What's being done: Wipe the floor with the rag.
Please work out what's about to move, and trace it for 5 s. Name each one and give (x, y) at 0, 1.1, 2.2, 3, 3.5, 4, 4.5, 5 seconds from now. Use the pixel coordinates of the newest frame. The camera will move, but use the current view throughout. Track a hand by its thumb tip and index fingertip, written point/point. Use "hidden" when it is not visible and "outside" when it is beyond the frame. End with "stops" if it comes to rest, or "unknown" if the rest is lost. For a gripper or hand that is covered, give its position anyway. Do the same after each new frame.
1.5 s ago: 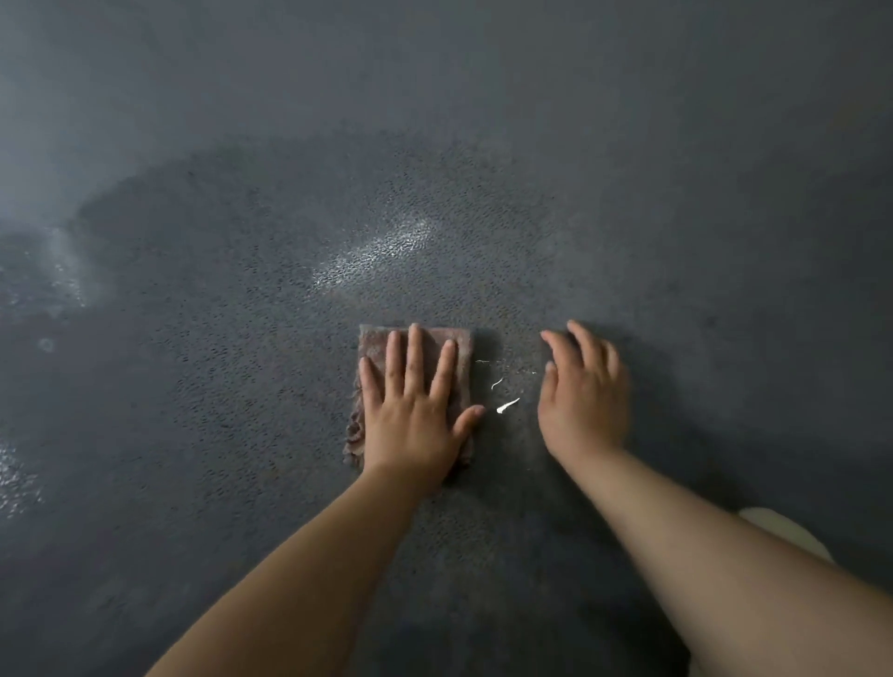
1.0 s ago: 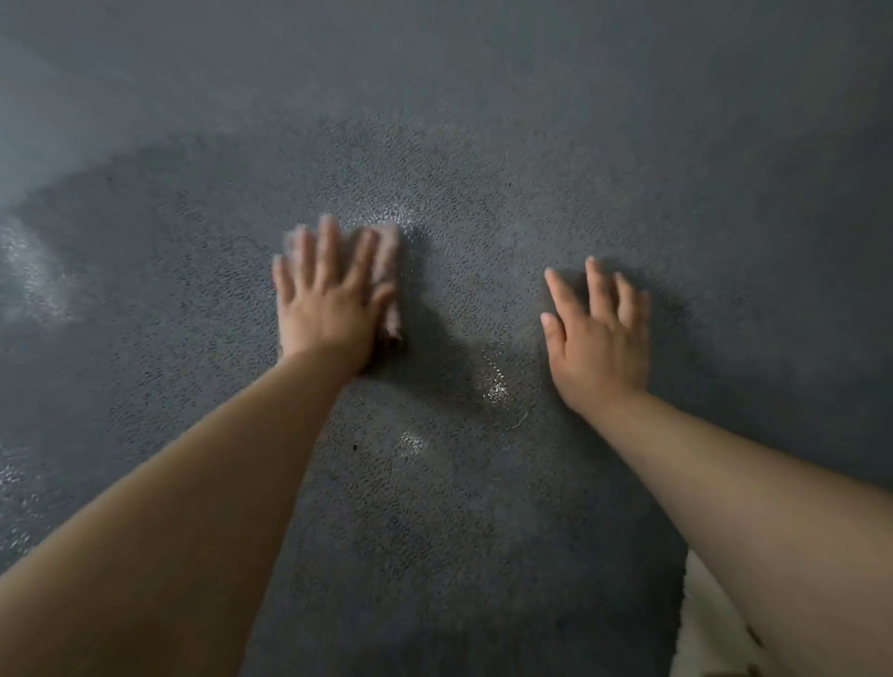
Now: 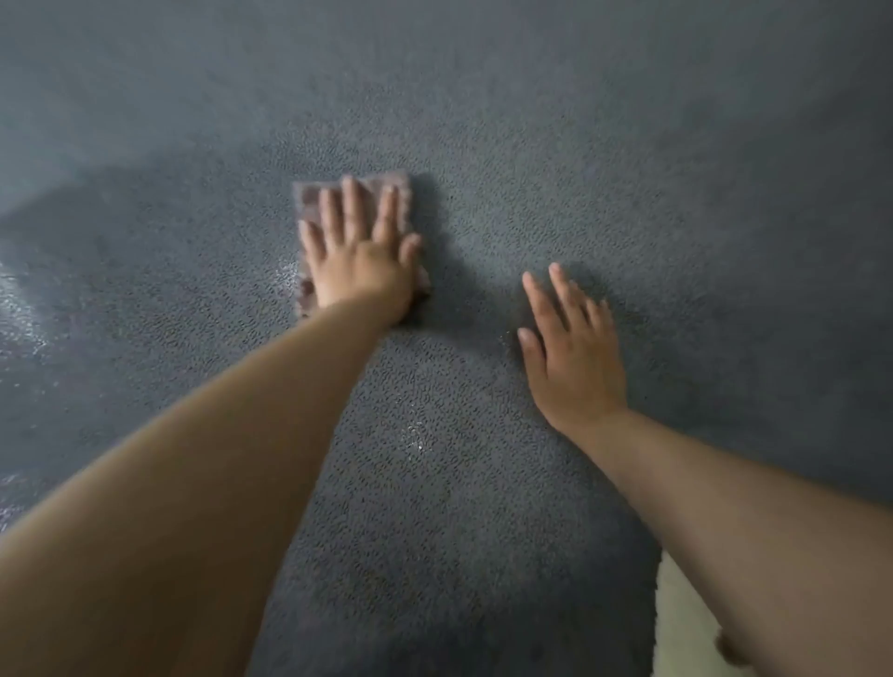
brownish-pink folded rag: (357, 244) (450, 501) (536, 551) (450, 467) outside (343, 501) outside (283, 556)
left hand: (412, 227)/(384, 173) (514, 515)/(465, 447) outside/(294, 615) outside/(278, 632) outside/(220, 663) outside/(222, 660) outside/(223, 656) outside/(191, 670)
right hand: (523, 322)/(528, 270) (572, 422)/(572, 378) (482, 581)/(527, 512) (384, 490)/(438, 413) outside (290, 535)/(285, 455) outside (280, 600)/(229, 543)

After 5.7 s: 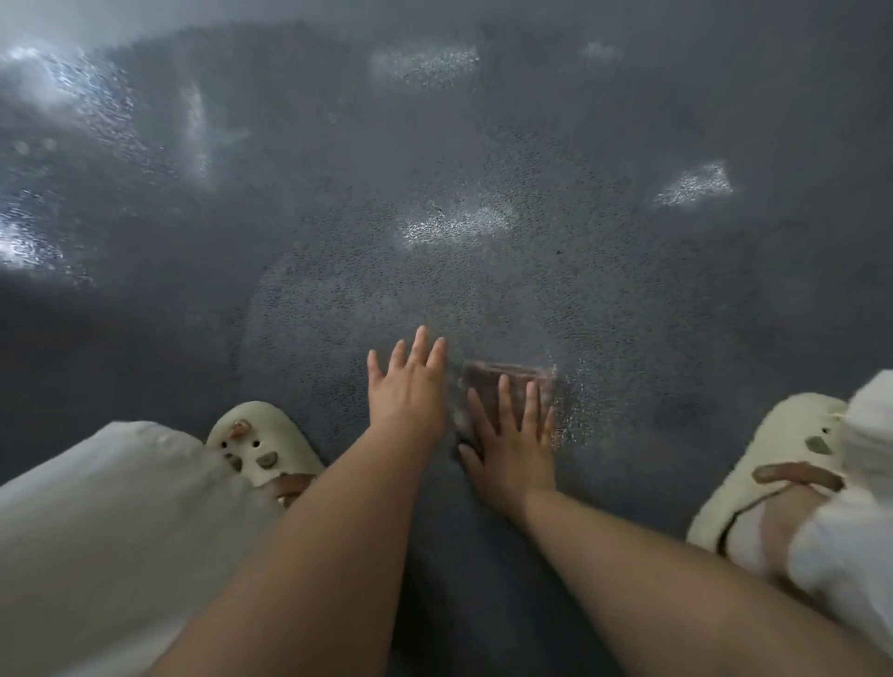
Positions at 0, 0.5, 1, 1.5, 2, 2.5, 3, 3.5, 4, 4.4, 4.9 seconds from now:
brownish-pink folded rag: (508, 412) (503, 454) (495, 425) (506, 403) (449, 278) (365, 290) (285, 269) (405, 326) (484, 427) (367, 405) (388, 389)
left hand: (425, 395)/(435, 325) (404, 480)/(410, 380) (388, 454)/(383, 371) (312, 414)/(308, 333) (320, 431)/(276, 332) (320, 431)/(276, 335) (321, 428)/(250, 338) (319, 421)/(246, 335) (303, 453)/(257, 380) (296, 451)/(259, 381) (222, 427)/(228, 380)
right hand: (461, 441)/(474, 388) (490, 483)/(507, 461) (479, 432)/(489, 406) (451, 394)/(500, 360) (404, 266)/(435, 235) (339, 321)/(340, 277) (246, 288)/(243, 246) (370, 353)/(385, 312) (448, 407)/(485, 386) (342, 436)/(346, 389) (347, 380)/(375, 347)

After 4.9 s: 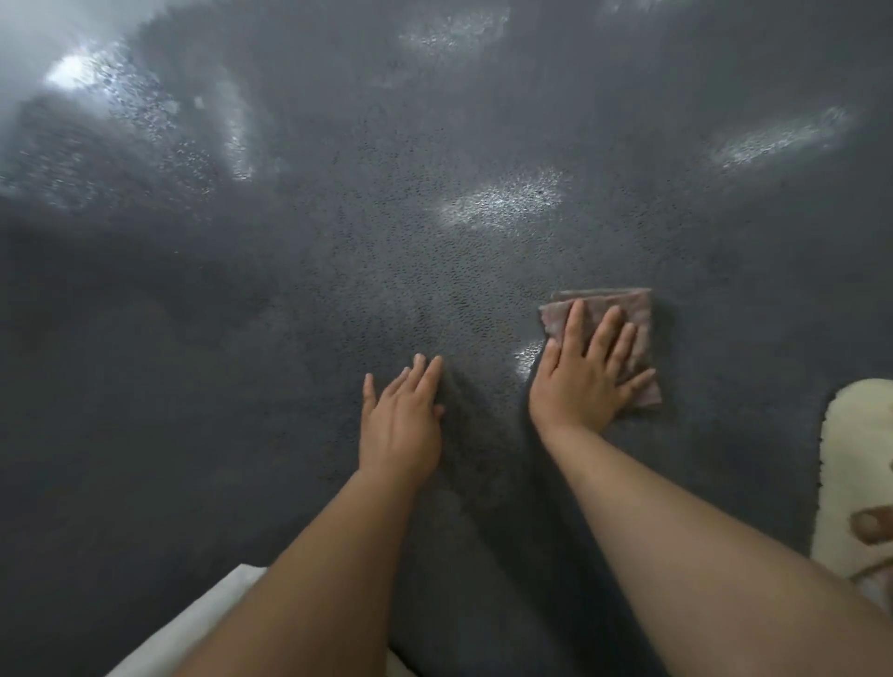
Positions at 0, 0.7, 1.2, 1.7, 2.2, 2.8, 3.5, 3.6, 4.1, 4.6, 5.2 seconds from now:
brownish-pink folded rag: (603, 346) (350, 367) (337, 428) (349, 375) (352, 330) (161, 329) (50, 369) (44, 390) (251, 325) (73, 507) (173, 404)
left hand: (433, 391)/(430, 341) (328, 433)/(289, 384) (296, 474)/(253, 390) (361, 406)/(327, 328) (418, 329)/(356, 280) (214, 300)/(146, 285) (91, 332)/(28, 325) (81, 350)/(22, 351) (299, 335)/(269, 283) (108, 464)/(45, 478) (221, 402)/(174, 363)
right hand: (553, 338)/(578, 301) (369, 382)/(358, 359) (414, 406)/(409, 394) (422, 327)/(418, 328) (369, 256)/(367, 231) (291, 257)/(298, 232) (280, 263)/(301, 234) (278, 264)/(297, 231) (287, 266)/(295, 232) (284, 363)/(304, 352) (284, 378)/(301, 360)

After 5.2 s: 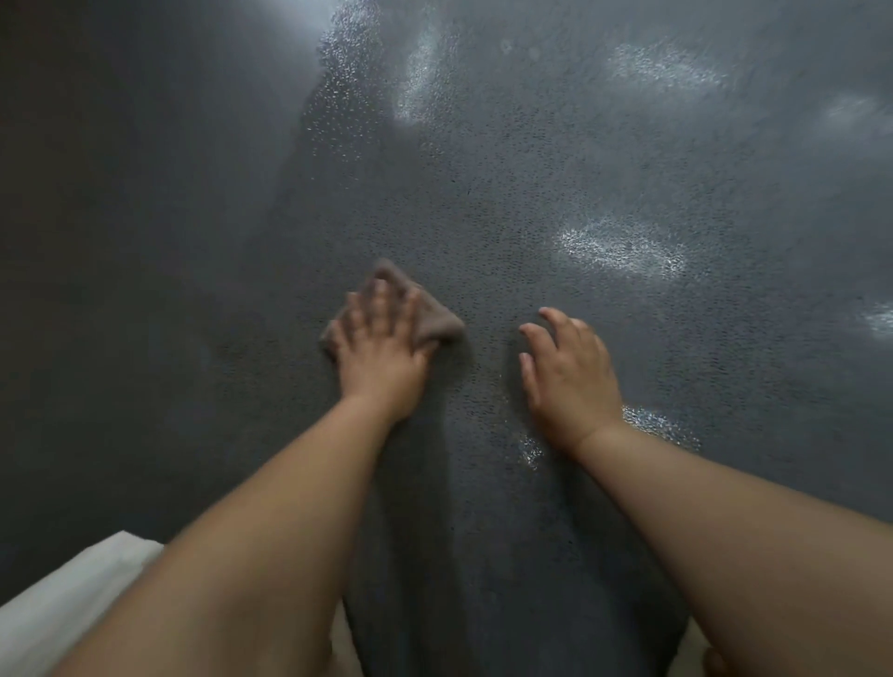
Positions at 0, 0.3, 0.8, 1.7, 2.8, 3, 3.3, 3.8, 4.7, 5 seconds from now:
brownish-pink folded rag: (391, 318) (296, 384) (518, 419) (654, 259) (593, 442) (461, 428) (371, 343) (284, 347) (311, 509) (353, 569)
left hand: (430, 339)/(409, 282) (343, 367)/(286, 348) (498, 428)/(508, 396) (444, 392)/(446, 347) (448, 555)/(351, 464) (443, 550)/(350, 465) (442, 552)/(347, 468) (445, 569)/(354, 485) (367, 613)/(254, 599) (403, 672)/(265, 637)
right hand: (524, 352)/(529, 340) (504, 367)/(507, 350) (528, 408)/(533, 380) (618, 239)/(645, 196) (514, 439)/(559, 408) (403, 442)/(422, 386) (330, 375)/(324, 324) (270, 387)/(244, 350) (303, 572)/(291, 541) (340, 642)/(322, 611)

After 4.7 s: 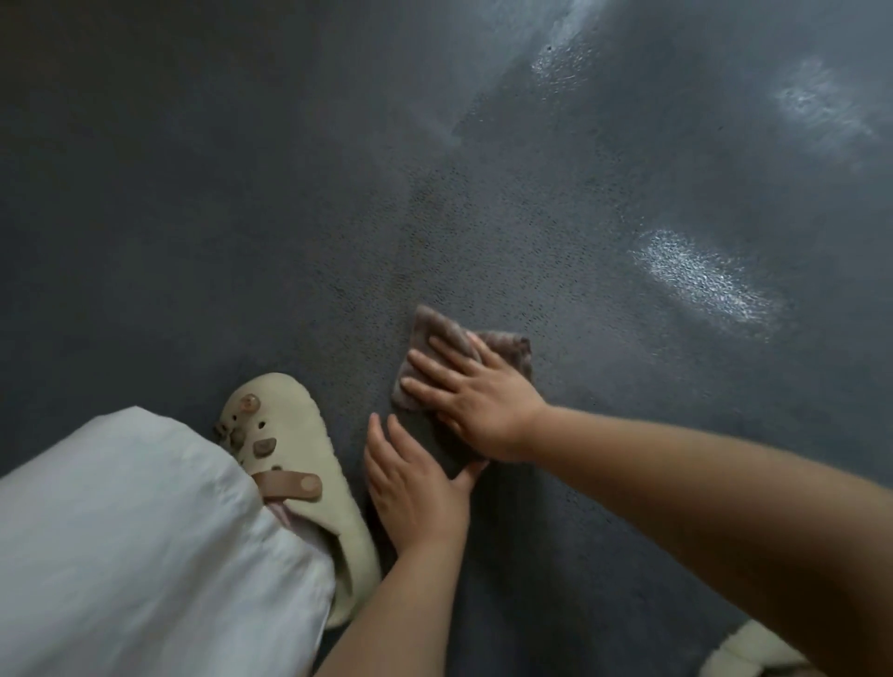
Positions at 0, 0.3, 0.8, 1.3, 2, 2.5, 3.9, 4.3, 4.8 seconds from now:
brownish-pink folded rag: (458, 368) (477, 435) (558, 301) (404, 436) (558, 398) (693, 332) (695, 531) (765, 662) (748, 598)
left hand: (484, 473)/(388, 422) (504, 533)/(400, 455) (501, 538)/(412, 453) (492, 539)/(416, 473) (503, 540)/(413, 455) (503, 539)/(415, 453) (629, 615)/(592, 489) outside/(779, 623) (753, 656)/(732, 581)
right hand: (444, 416)/(424, 390) (456, 486)/(434, 459) (506, 326)/(534, 256) (375, 460)/(353, 431) (533, 429)/(533, 388) (674, 347)/(677, 299) (683, 561)/(695, 512) outside/(767, 671) (817, 672)/(792, 649)

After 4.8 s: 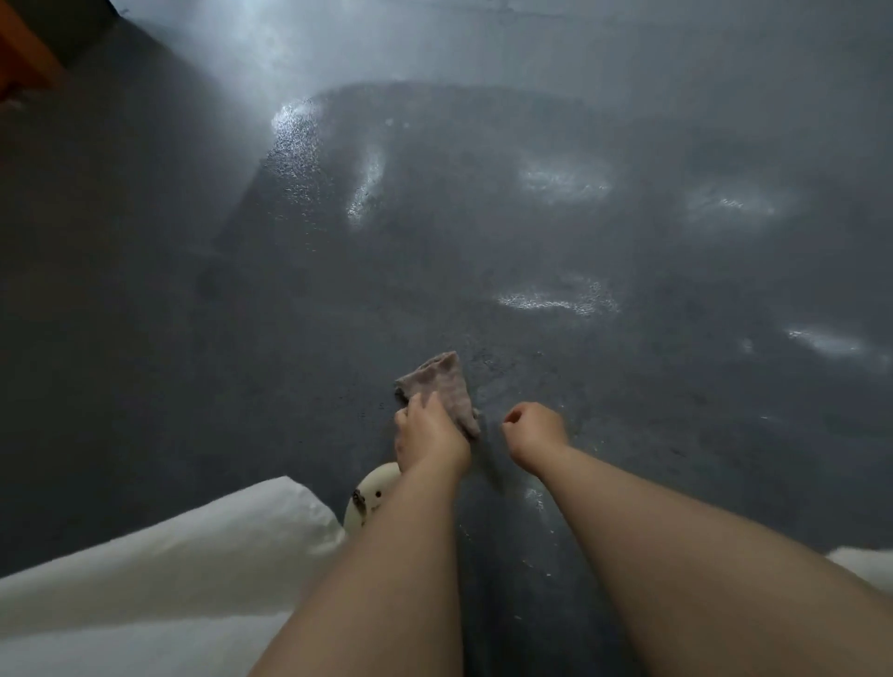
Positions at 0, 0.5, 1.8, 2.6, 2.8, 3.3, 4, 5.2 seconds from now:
brownish-pink folded rag: (440, 395) (443, 391) (547, 409) (614, 440) (619, 456) (522, 411) (674, 501) (714, 398)
left hand: (452, 423)/(436, 395) (442, 380)/(443, 353) (570, 422)/(559, 380) (653, 477)/(640, 447) (612, 493)/(607, 462) (549, 413)/(532, 385) (630, 484)/(639, 403) (617, 496)/(617, 394)
right hand: (509, 422)/(505, 425) (480, 401)/(478, 406) (615, 384)/(618, 359) (660, 386)/(644, 369) (655, 386)/(641, 369) (696, 409)/(685, 393) (634, 501)/(663, 474) (691, 397)/(707, 364)

